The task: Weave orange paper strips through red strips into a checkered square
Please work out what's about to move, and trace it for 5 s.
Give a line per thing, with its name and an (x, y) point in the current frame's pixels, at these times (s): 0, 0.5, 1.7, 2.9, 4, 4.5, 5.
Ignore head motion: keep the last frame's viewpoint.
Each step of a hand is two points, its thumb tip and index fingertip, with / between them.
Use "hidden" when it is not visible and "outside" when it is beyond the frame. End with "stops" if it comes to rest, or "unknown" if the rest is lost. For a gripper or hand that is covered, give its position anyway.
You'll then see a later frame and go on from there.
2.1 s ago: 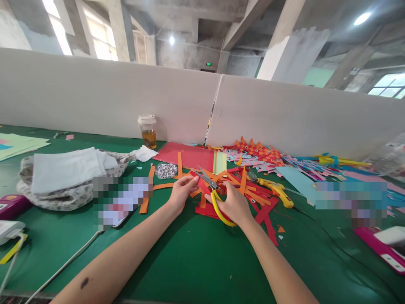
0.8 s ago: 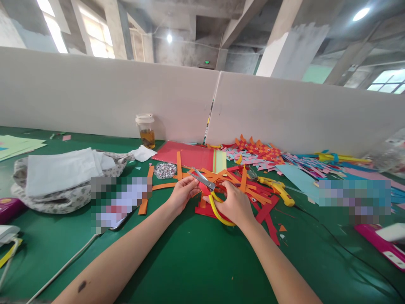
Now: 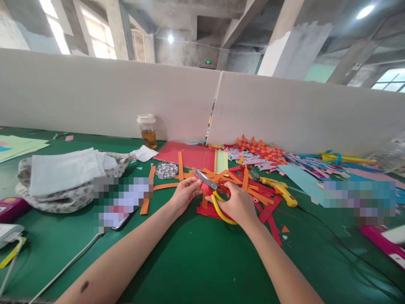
yellow-handled scissors: (215, 192) (226, 180) (222, 185) (229, 179) (226, 182) (226, 185) (220, 192)
folded red paper strip: (206, 189) (208, 193) (210, 196) (210, 186) (202, 182) (193, 176) (190, 173)
left hand: (202, 181)/(201, 182) (205, 184)/(203, 186) (207, 184)/(205, 188) (201, 182)/(195, 175) (211, 187)/(207, 191) (205, 181)/(201, 184) (204, 180)/(200, 182)
right hand: (214, 194)/(223, 190) (219, 185)/(226, 187) (211, 195)/(220, 188) (220, 188)/(229, 183) (213, 188)/(224, 185) (220, 188)/(228, 185) (219, 196)/(226, 192)

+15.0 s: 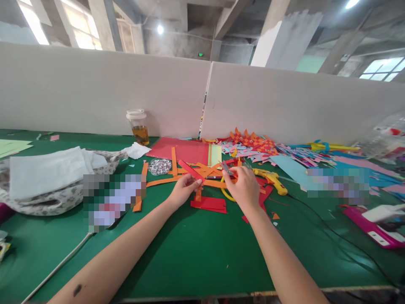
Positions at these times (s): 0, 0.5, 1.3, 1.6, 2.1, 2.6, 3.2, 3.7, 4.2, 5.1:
folded red paper strip: (190, 171) (196, 173) (208, 174) (210, 176) (209, 178) (204, 181) (222, 174) (216, 179) (213, 182) (213, 176)
orange strip with attached red strips: (205, 203) (205, 203) (205, 203) (205, 203) (205, 203) (205, 203) (208, 199) (208, 200) (209, 200) (205, 181)
left hand: (203, 180)/(200, 182) (195, 173)/(194, 174) (198, 178)/(199, 182) (199, 179)/(197, 181) (197, 181)/(196, 183) (203, 185)/(201, 187) (202, 185)/(200, 184) (202, 194)/(196, 191) (202, 195)/(197, 191) (200, 180)/(196, 177)
right hand: (223, 174)/(228, 173) (209, 179)/(208, 183) (225, 169)/(225, 171) (223, 170)/(223, 173) (223, 171)/(223, 174) (208, 179)/(206, 178) (217, 174)/(223, 161) (210, 190)/(209, 186) (205, 195)/(210, 194) (210, 179)/(210, 174)

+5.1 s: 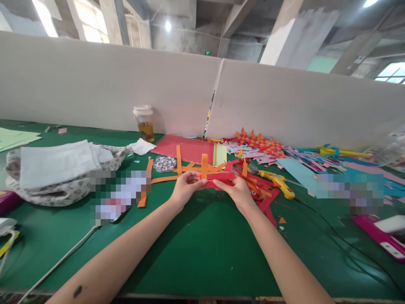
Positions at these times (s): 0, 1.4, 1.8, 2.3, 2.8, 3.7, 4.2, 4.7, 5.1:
folded red paper strip: (220, 177) (216, 175) (217, 173) (212, 167) (212, 168) (208, 168) (204, 164) (209, 168) (212, 175)
left hand: (207, 180)/(202, 177) (208, 181)/(200, 177) (209, 183)/(203, 179) (208, 179)/(199, 178) (210, 181)/(197, 181) (205, 179)/(198, 176) (207, 181)/(200, 178) (209, 186)/(203, 178) (209, 192)/(206, 179)
right hand: (217, 180)/(216, 174) (218, 183)/(217, 178) (220, 181)/(219, 178) (219, 180)/(222, 172) (213, 182)/(213, 185) (212, 186)/(214, 191) (210, 185)/(210, 189) (226, 172)/(225, 170) (219, 182)/(220, 179)

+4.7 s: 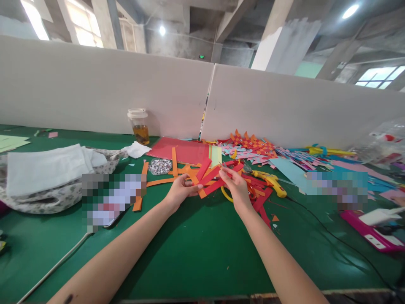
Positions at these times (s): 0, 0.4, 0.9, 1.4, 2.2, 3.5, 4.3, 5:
folded red paper strip: (203, 169) (206, 176) (223, 176) (223, 170) (211, 180) (221, 173) (221, 193) (218, 194)
orange strip with attached red strips: (205, 182) (205, 189) (206, 194) (207, 194) (210, 200) (212, 198) (210, 199) (209, 200)
left hand: (204, 186)/(197, 179) (204, 192)/(200, 180) (205, 194)/(203, 184) (201, 182)/(201, 183) (205, 189)/(202, 186) (208, 196)/(204, 190) (207, 195)/(202, 190) (208, 192)/(200, 191)
right hand: (219, 172)/(219, 170) (213, 182)/(214, 179) (216, 178)/(219, 169) (214, 183)/(215, 179) (204, 191)/(207, 194) (214, 179)/(214, 182) (211, 185)/(211, 187) (208, 195)/(207, 185)

